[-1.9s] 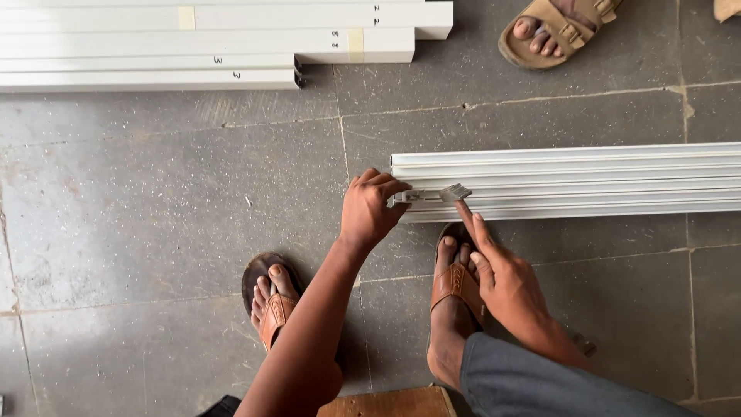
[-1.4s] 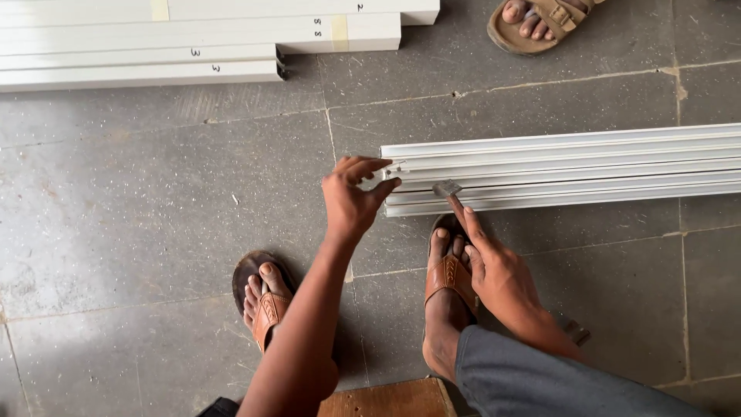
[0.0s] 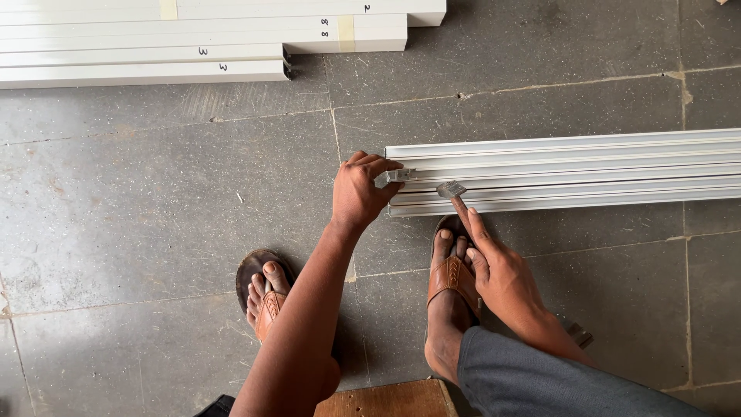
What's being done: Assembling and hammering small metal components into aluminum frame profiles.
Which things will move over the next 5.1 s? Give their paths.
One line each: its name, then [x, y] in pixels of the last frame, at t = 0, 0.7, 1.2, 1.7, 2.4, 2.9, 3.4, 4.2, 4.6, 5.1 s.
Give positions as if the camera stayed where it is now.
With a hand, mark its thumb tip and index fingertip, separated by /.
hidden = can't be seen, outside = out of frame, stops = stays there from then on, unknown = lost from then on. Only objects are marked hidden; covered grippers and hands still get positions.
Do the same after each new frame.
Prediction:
wooden-handled hammer: [467, 219] [440, 202] [427, 204] [469, 208] [468, 208] [469, 208] [470, 207] [470, 208] [449, 200] [461, 202]
small metal corner bracket: [396, 176] [396, 175] [390, 179] [384, 148] [395, 163] stops
left hand: [403, 184]/[399, 168] [402, 186]/[400, 168] [401, 187]/[396, 171] [399, 165]/[387, 158] [401, 172]/[398, 153] [400, 172]/[397, 154] [400, 170]/[398, 152] stops
right hand: [470, 252]/[476, 209] [454, 235]/[458, 191] [444, 236]/[444, 195] [472, 240]/[477, 196] [470, 240]/[478, 196] [471, 241]/[480, 197] [471, 241]/[480, 197] [474, 239]/[486, 195] [457, 232]/[462, 184] [464, 235]/[471, 191]

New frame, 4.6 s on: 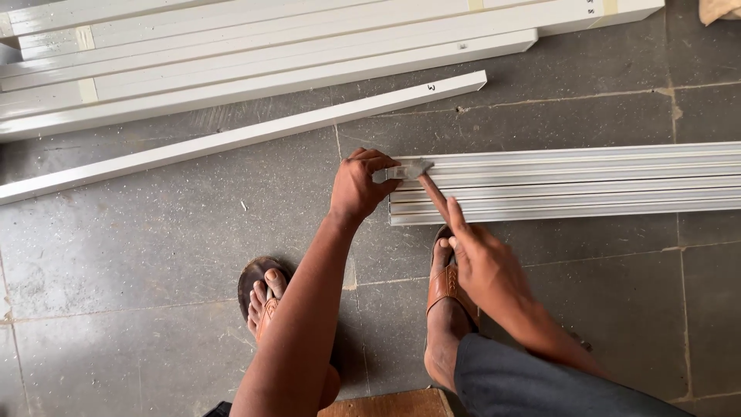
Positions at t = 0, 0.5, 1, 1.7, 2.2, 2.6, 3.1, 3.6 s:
wooden-handled hammer: [443, 210] [456, 211] [467, 208] [467, 209] [467, 209] [467, 213] [472, 212] [451, 195]
small metal corner bracket: [391, 174] [396, 174] [398, 161] stops
left hand: [398, 182]/[396, 163] [401, 184]/[399, 167] [403, 169]/[399, 152] stops
right hand: [452, 241]/[455, 194] [460, 244]/[464, 200] [471, 241]/[477, 198] [469, 242]/[477, 200] [469, 242]/[478, 200] [468, 244]/[483, 200] [474, 247]/[486, 204] [457, 233]/[464, 185]

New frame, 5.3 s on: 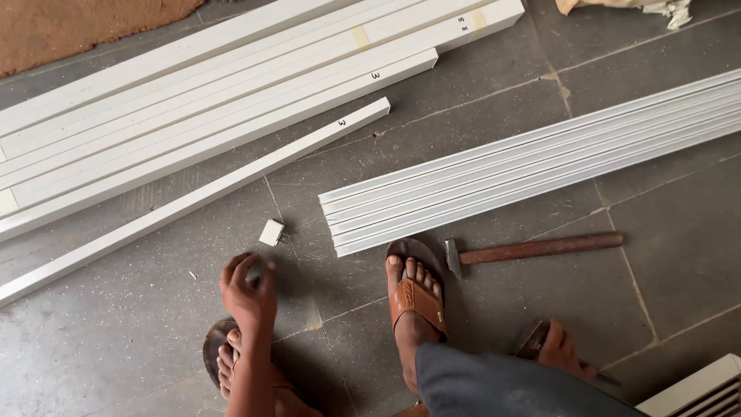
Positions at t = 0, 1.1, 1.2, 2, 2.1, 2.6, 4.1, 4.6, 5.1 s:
dark metal two-handled notching tool: [544, 344] [367, 227] [358, 231] [277, 154] [283, 149] [297, 161] [313, 183] [310, 183] [315, 192]
left hand: [268, 264]/[257, 255] [303, 213]/[348, 208] [280, 216]/[324, 210] [292, 142]/[227, 120] [293, 141]/[236, 117] [311, 157]/[270, 119] [311, 192]/[312, 170] [311, 183]/[281, 124] [318, 188]/[316, 141]
right hand: [510, 413]/[542, 389] [424, 272]/[400, 216] [410, 282]/[391, 236] [390, 199]/[404, 156] [389, 199]/[404, 156] stops

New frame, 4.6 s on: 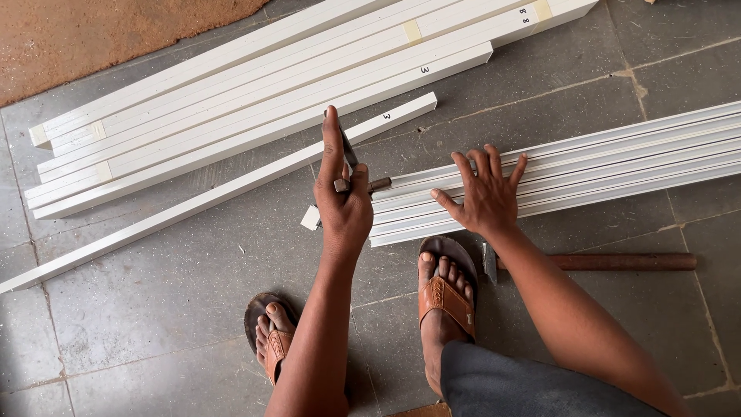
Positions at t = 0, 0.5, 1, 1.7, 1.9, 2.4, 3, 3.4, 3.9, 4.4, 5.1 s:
dark metal two-handled notching tool: [352, 169] [357, 178] [364, 184] [362, 180] [359, 181] [361, 186] [370, 196] [368, 199] [360, 182] [375, 192] [376, 203]
left hand: [360, 172]/[333, 112] [366, 177]/[365, 130] [364, 201]/[361, 145] [360, 194]/[349, 141] [357, 194]/[338, 129] [369, 193]/[381, 154] [370, 210]/[373, 179] [368, 206]/[374, 187] [363, 192]/[326, 137] [383, 198]/[350, 141] [376, 214]/[376, 179]

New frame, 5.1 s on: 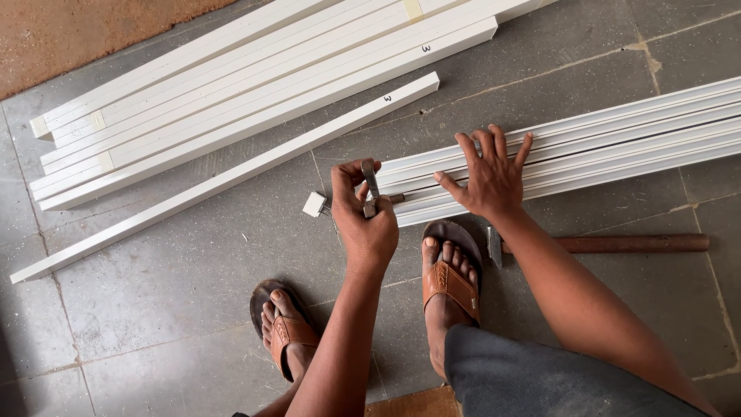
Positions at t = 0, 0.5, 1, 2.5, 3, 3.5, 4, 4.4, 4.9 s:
dark metal two-handled notching tool: [374, 192] [373, 197] [371, 182] [379, 205] [380, 202] [378, 219] [381, 214] [367, 211] [243, 235]
left hand: [374, 204]/[372, 168] [373, 199]/[374, 183] [367, 210]/[330, 134] [379, 212]/[377, 195] [374, 227]/[344, 155] [375, 236]/[375, 201] [374, 226]/[373, 193] [354, 227]/[316, 173] [217, 238]/[214, 207]

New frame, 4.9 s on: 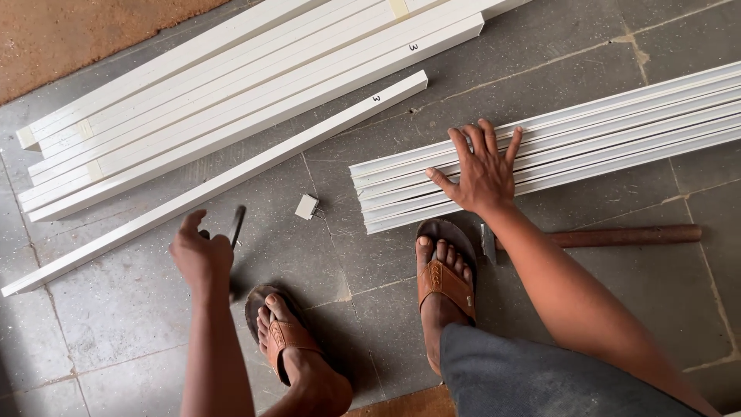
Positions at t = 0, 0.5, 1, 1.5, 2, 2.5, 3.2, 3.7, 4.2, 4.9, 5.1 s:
bundle of grooved white aluminum profiles: [556, 149] [549, 149] [545, 151] [545, 196] [512, 319] outside [115, 222] [468, 311] [461, 220] [584, 215] [588, 204]
dark metal two-handled notching tool: [233, 240] [168, 296] stops
left hand: [208, 242]/[203, 211] [416, 230]/[387, 157] [396, 235]/[402, 150] [314, 324]/[315, 215] outside/[220, 295] [379, 372]/[357, 249] [96, 178]/[179, 95] [199, 287]/[226, 246] [273, 299]/[286, 276] [304, 273]/[325, 259] [316, 253]/[328, 235]
right hand: [429, 172]/[457, 131] [429, 172]/[456, 131] [440, 176]/[467, 135] [670, 203]/[635, 179] outside unknown

